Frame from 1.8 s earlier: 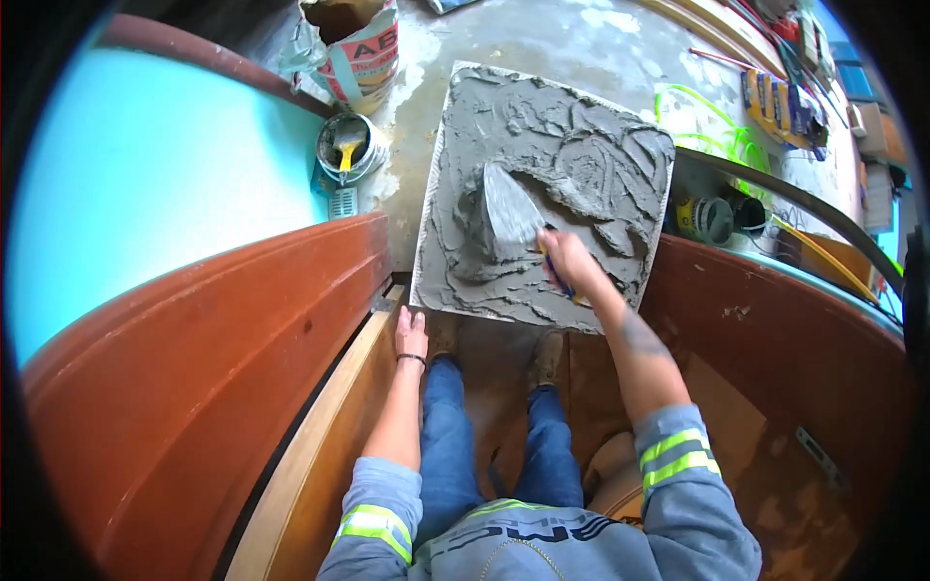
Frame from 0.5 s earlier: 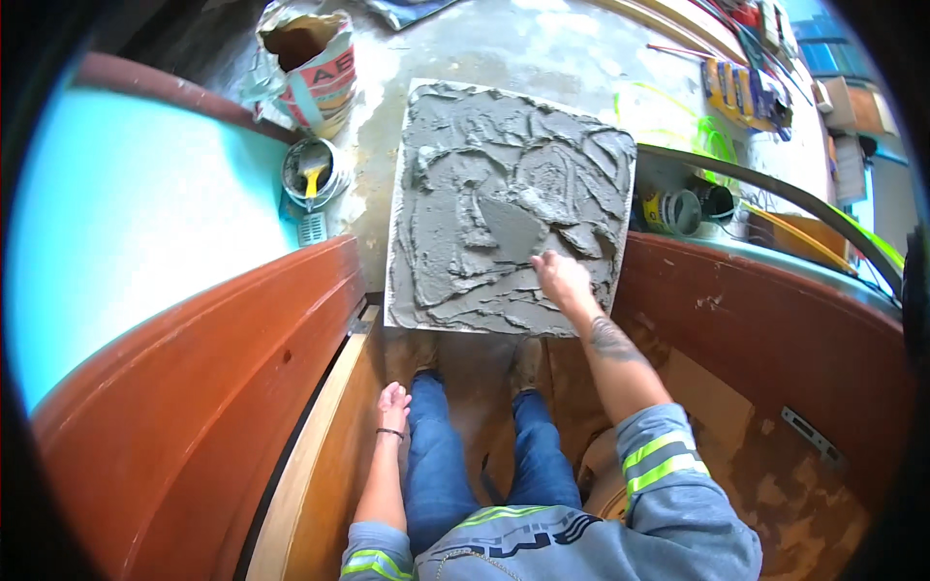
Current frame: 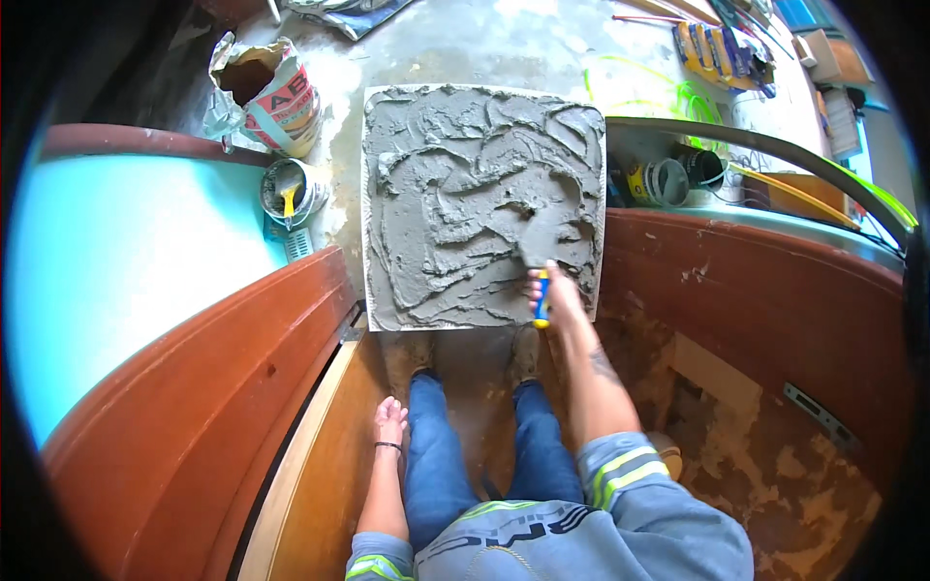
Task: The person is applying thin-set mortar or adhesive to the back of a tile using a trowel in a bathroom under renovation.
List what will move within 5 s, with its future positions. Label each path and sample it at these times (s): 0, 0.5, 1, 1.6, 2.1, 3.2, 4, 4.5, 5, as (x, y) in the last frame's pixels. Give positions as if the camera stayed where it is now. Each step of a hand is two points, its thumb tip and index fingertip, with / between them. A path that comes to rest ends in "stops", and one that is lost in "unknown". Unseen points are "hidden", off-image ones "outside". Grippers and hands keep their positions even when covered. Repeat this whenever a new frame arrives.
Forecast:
pointed trowel with blue and yellow handle: (542, 253) (586, 248) (549, 201) (442, 179) (435, 133) (435, 145) (561, 182) (587, 179) (507, 153)
left hand: (396, 401)/(392, 397) (391, 390)/(386, 386) (401, 405)/(396, 400) (391, 416)/(390, 412) (388, 419)/(388, 415) stops
right hand: (550, 260)/(533, 275) (597, 271)/(607, 278) (560, 208)/(540, 212) (466, 197)/(478, 191) (450, 140)/(467, 147) (448, 158)/(464, 167) (573, 195)/(582, 205) (600, 184)/(589, 204) (517, 167)/(527, 177)

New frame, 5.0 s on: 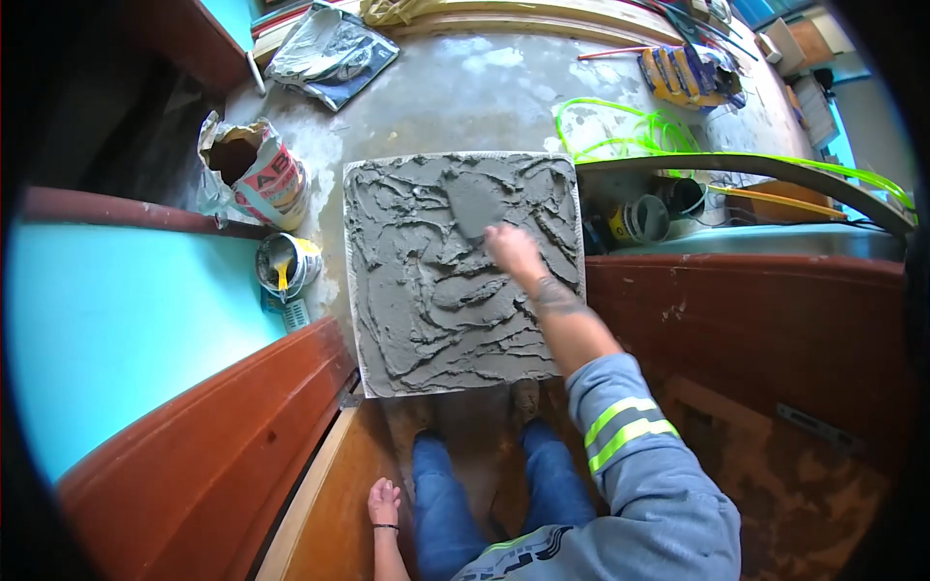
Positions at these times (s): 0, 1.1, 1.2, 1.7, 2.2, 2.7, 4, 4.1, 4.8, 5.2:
pointed trowel with blue and yellow handle: (481, 216) (492, 222) (485, 216) (511, 224) (526, 326) (577, 386) (502, 295) (487, 296) (489, 336) (418, 379)
left hand: (388, 483)/(385, 479) (387, 492)/(386, 486) (391, 491)/(389, 487) (394, 480)/(393, 476) (447, 181)/(445, 179) (455, 175)/(447, 162) (421, 421)/(420, 423) (407, 422)/(405, 423) (390, 468)/(357, 455) (392, 470)/(359, 459)
right hand: (491, 229)/(503, 238) (506, 226)/(503, 249) (502, 219)/(499, 242) (517, 232)/(524, 250) (546, 357)/(539, 368) (586, 423)/(579, 422) (522, 295)/(507, 311) (503, 300)/(488, 316) (504, 341)/(494, 356) (437, 388)/(440, 402)

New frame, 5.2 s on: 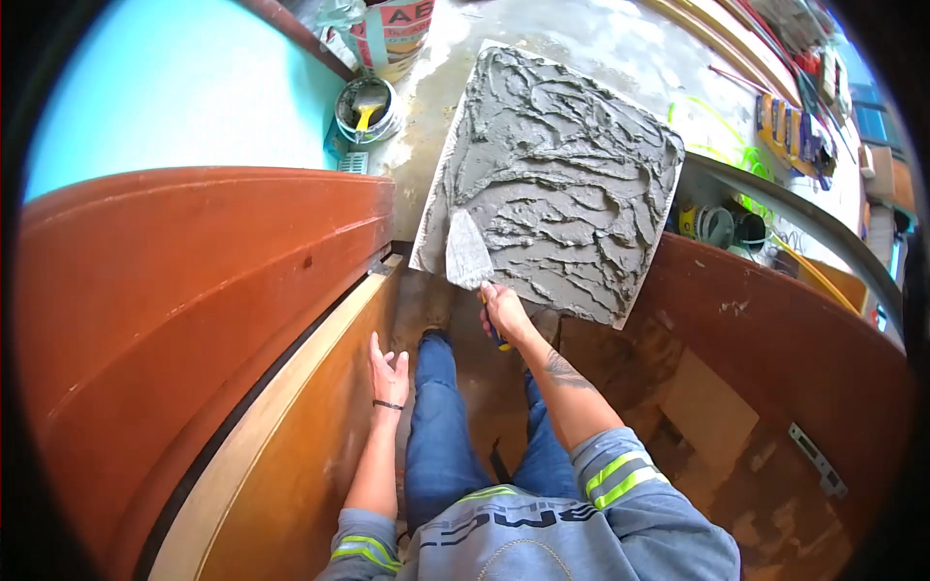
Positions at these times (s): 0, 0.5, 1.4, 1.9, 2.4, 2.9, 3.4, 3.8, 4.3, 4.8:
pointed trowel with blue and yellow handle: (472, 269) (533, 154) (540, 294) (482, 304) (502, 303) (485, 320) (457, 296) (484, 308) (567, 312) (606, 316)
left hand: (404, 355)/(373, 333) (412, 367)/(382, 347) (408, 365)/(378, 342) (405, 350)/(377, 324) (419, 354)/(391, 326) (408, 360)/(378, 335) (393, 374)/(364, 353) (398, 377)/(369, 357) (402, 374)/(373, 352) (409, 360)/(381, 334)
right hand: (489, 284)/(483, 300) (558, 178)/(566, 180) (534, 322)/(545, 328) (487, 331)/(498, 335) (514, 336)/(510, 341) (491, 339)/(477, 346) (469, 322)/(476, 329) (496, 329)/(499, 335) (570, 340)/(578, 345) (604, 335)/(597, 343)

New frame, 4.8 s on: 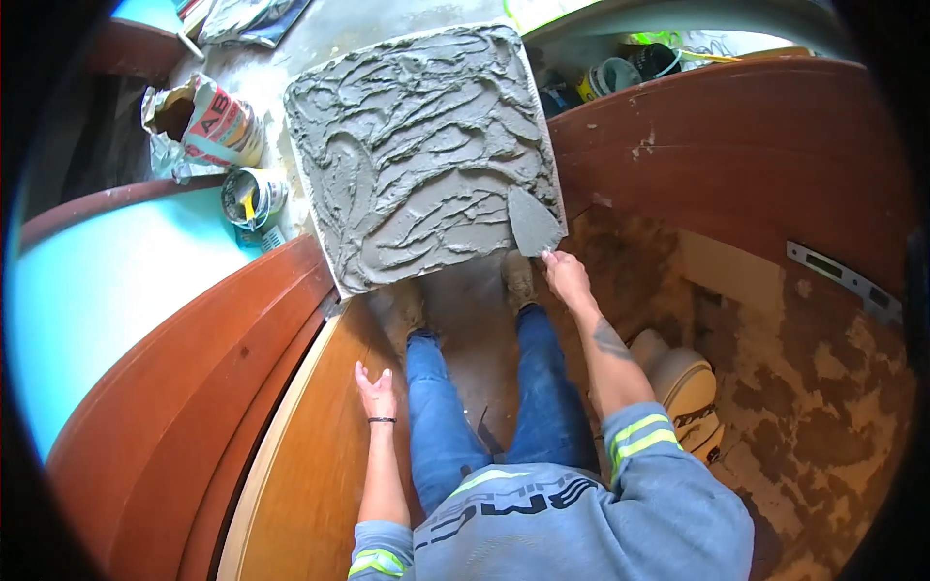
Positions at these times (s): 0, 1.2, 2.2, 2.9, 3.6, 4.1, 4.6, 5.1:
pointed trowel with blue and yellow handle: (538, 232) (508, 224) (519, 140) (442, 170) (377, 117) (487, 69) (474, 80) (441, 76)
left hand: (385, 372)/(354, 363) (388, 362)/(357, 352) (370, 376)/(342, 370) (391, 365)/(363, 362) (380, 370)/(356, 368) (385, 365)/(362, 362) (400, 376)/(374, 377) (419, 379)/(395, 384)
right hand: (545, 252)/(546, 262) (525, 245)/(533, 254) (497, 163)/(491, 180) (462, 183)/(477, 182) (381, 119)/(366, 136) (507, 86)/(517, 91) (487, 83)/(481, 100) (455, 93)/(466, 96)

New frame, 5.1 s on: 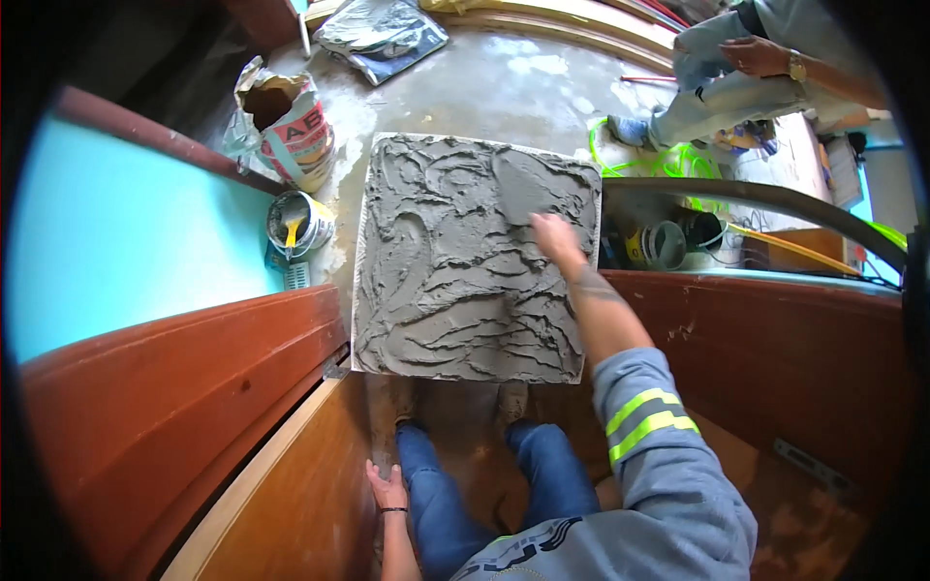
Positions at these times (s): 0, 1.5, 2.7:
pointed trowel with blue and yellow handle: (526, 199) (552, 286) (462, 356)
left hand: (395, 468)/(369, 463) (377, 448)/(346, 434) (336, 424)/(311, 405)
right hand: (533, 222)/(539, 227) (552, 298)/(544, 314) (461, 369)/(445, 378)

